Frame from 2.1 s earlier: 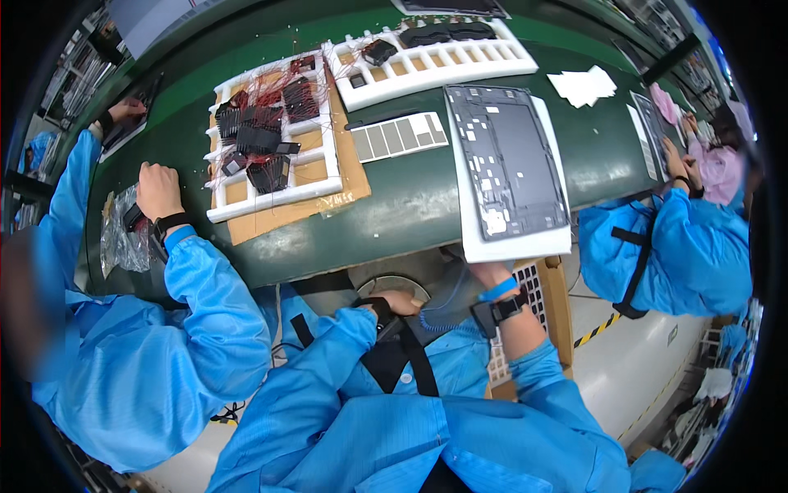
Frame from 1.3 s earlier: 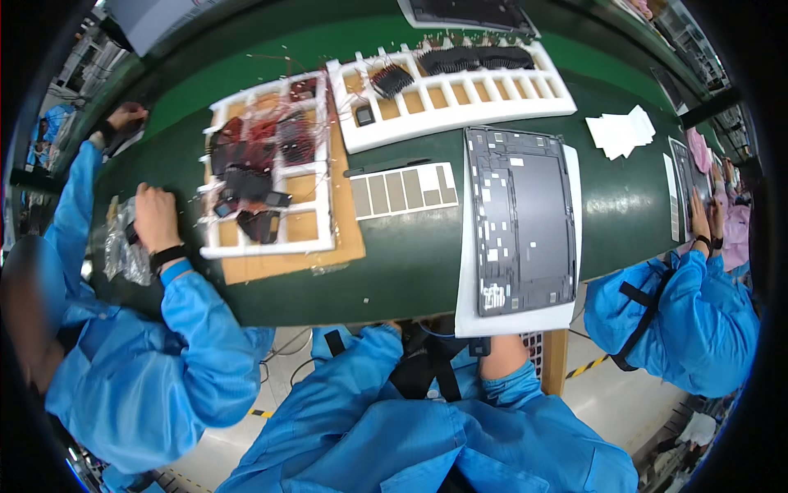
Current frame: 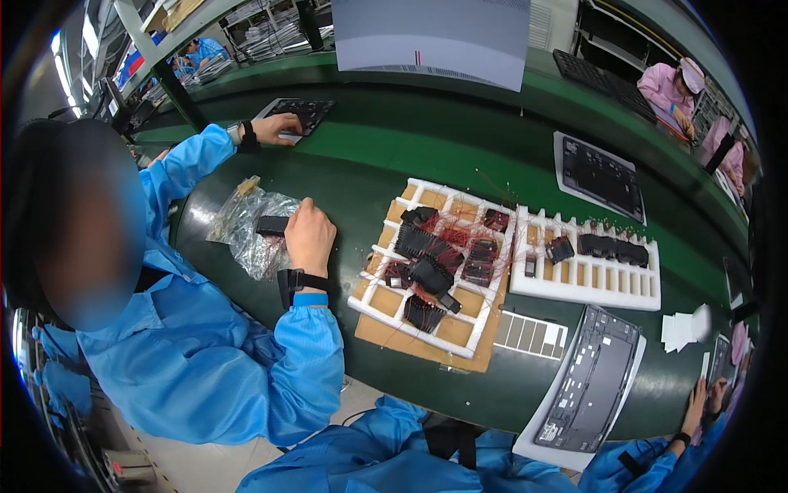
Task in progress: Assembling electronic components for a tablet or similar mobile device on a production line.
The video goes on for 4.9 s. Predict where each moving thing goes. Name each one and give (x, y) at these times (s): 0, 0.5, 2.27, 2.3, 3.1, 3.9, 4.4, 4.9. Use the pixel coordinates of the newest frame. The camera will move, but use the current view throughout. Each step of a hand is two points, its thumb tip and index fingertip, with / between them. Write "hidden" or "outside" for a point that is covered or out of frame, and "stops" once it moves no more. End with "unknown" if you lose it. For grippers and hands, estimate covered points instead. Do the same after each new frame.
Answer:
left hand: (297, 216)/(309, 213) (327, 239)/(339, 234) (413, 356)/(420, 349) (411, 361)/(417, 353) (490, 479)/(495, 470) (516, 428)/(522, 426) (517, 430)/(526, 420) (559, 288)/(558, 268)
right hand: (699, 408)/(701, 390) (495, 449)/(491, 387) (438, 374)/(439, 357) (439, 375)/(440, 358) (604, 483)/(604, 478) (590, 435)/(576, 438) (633, 416)/(632, 430) (575, 244)/(577, 243)

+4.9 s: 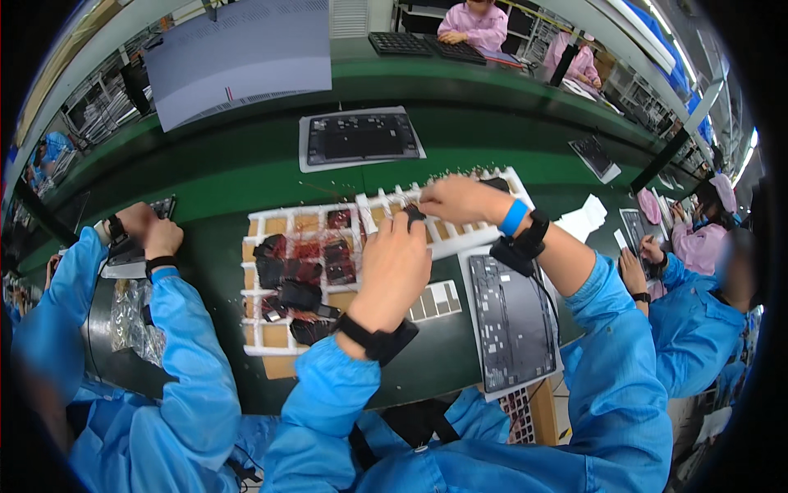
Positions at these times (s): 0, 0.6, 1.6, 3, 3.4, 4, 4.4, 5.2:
small black speaker module with wires: (414, 214) (411, 210) (390, 125) (335, 135) hidden hidden hidden hidden
left hand: (424, 251)/(415, 235) (415, 225)/(403, 209) (389, 124)/(381, 118) (339, 130)/(332, 134) (342, 135)/(328, 136) (340, 91)/(338, 99) (364, 228)/(358, 211) (245, 279)/(239, 276)
right hand: (424, 207)/(427, 205) (414, 212)/(420, 215) (487, 170)/(459, 135) (532, 248)/(529, 248) (533, 245)/(528, 247) (537, 230)/(535, 244) (533, 228)/(528, 243) (530, 233)/(524, 238)

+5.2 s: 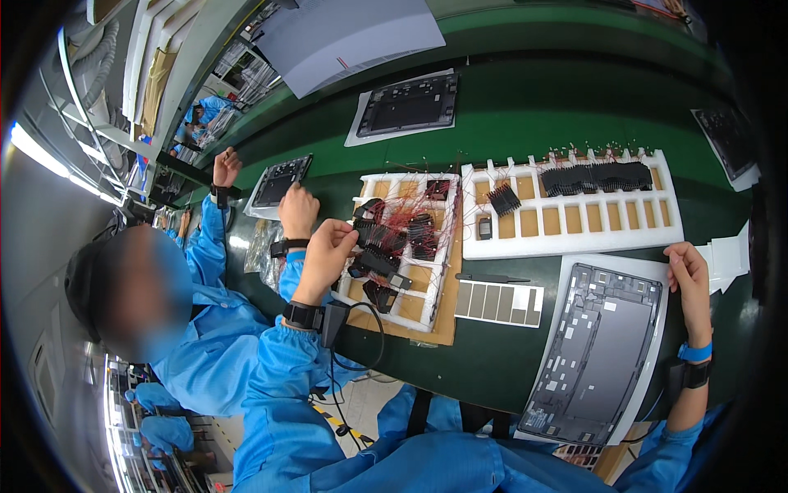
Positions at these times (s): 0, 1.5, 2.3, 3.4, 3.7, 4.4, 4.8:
left hand: (355, 233)/(352, 229) (384, 106)/(380, 100) (392, 131)/(390, 125) (392, 127)/(386, 125) (392, 125)/(385, 124) (383, 133)/(378, 132) (379, 123)/(373, 124)
right hand: (673, 253)/(666, 257) (670, 266)/(665, 272) (672, 276)/(668, 283) (671, 276)/(668, 285) (672, 276)/(668, 283) (675, 281)/(671, 287) (676, 272)/(673, 280)

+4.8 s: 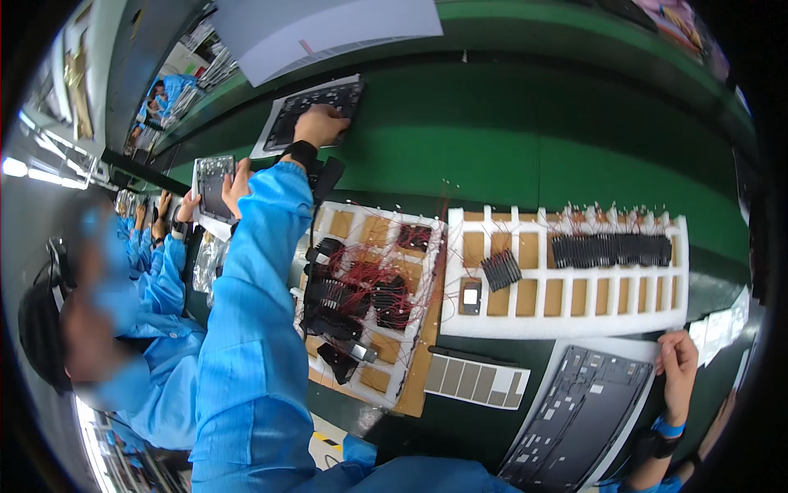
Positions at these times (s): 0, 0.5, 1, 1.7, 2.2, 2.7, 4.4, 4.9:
left hand: (347, 122)/(339, 122) (342, 123)/(331, 128) (328, 129)/(325, 128) (323, 133)/(318, 131) (324, 136)/(321, 134) (325, 137)/(309, 127) (426, 442)/(432, 442) (409, 439)/(404, 448)

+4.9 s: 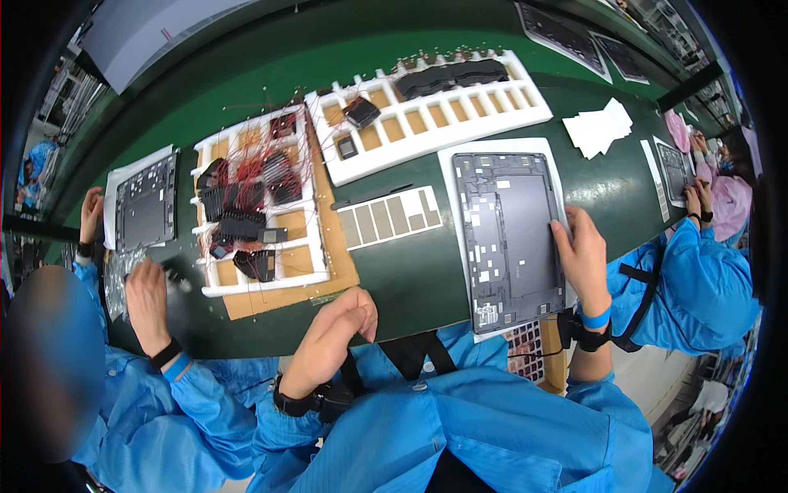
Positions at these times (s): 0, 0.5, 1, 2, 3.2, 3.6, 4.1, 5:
gray tablet back housing on white foam sheet: (510, 239) (492, 244) stops
small black speaker module with wires: hidden hidden (367, 103) (454, 203) (473, 162) stops
left hand: (364, 314)/(365, 326) (397, 321)/(401, 327) (385, 169)/(388, 142) (439, 212)/(426, 180) (460, 258)/(461, 213) unknown
right hand: (556, 223)/(567, 210) (551, 220)/(559, 200) (388, 118)/(370, 94) (468, 198)/(450, 186) (487, 172)/(488, 168) (494, 178)/(484, 167) (489, 192)/(477, 161) (467, 246)/(459, 236)

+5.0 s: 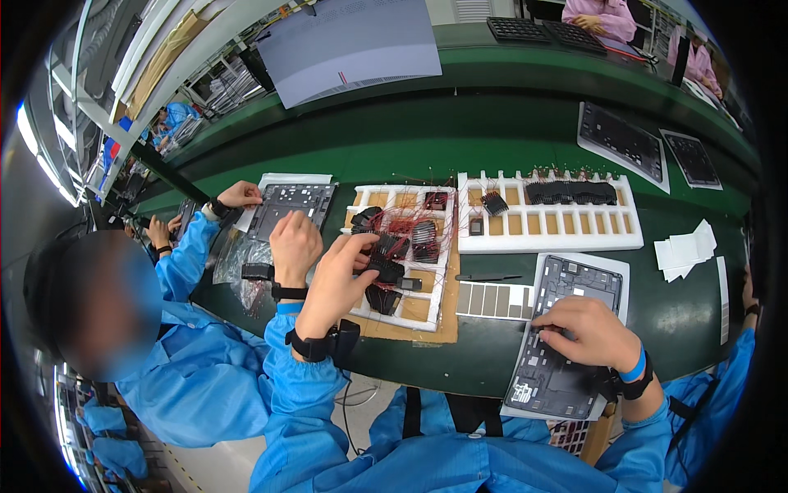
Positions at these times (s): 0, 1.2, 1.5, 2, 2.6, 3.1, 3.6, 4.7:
gray tablet back housing on white foam sheet: (566, 339) (566, 339) (566, 339) (566, 339) (575, 344) (564, 351) (528, 298) (390, 133)
small black speaker module with wires: (571, 267) (571, 267) (571, 267) (571, 267) (571, 267) (570, 274) (570, 195) hidden
small black speaker module with wires: (368, 253) (615, 278) (600, 277) (596, 273) (598, 277) hidden hidden hidden
left hand: (375, 275)/(375, 240) (562, 337)/(576, 314) (565, 314)/(583, 291) (560, 314)/(578, 293) (530, 323)/(542, 316) (505, 410)/(515, 417) (412, 354)/(439, 354) (442, 405)/(451, 402)
right hand: (546, 336)/(543, 327) (625, 291)/(628, 284) (610, 283)/(614, 281) (609, 288)/(612, 280) (607, 273)/(614, 261) (590, 274)/(602, 268) (599, 214)/(605, 231) (466, 130)/(464, 128)

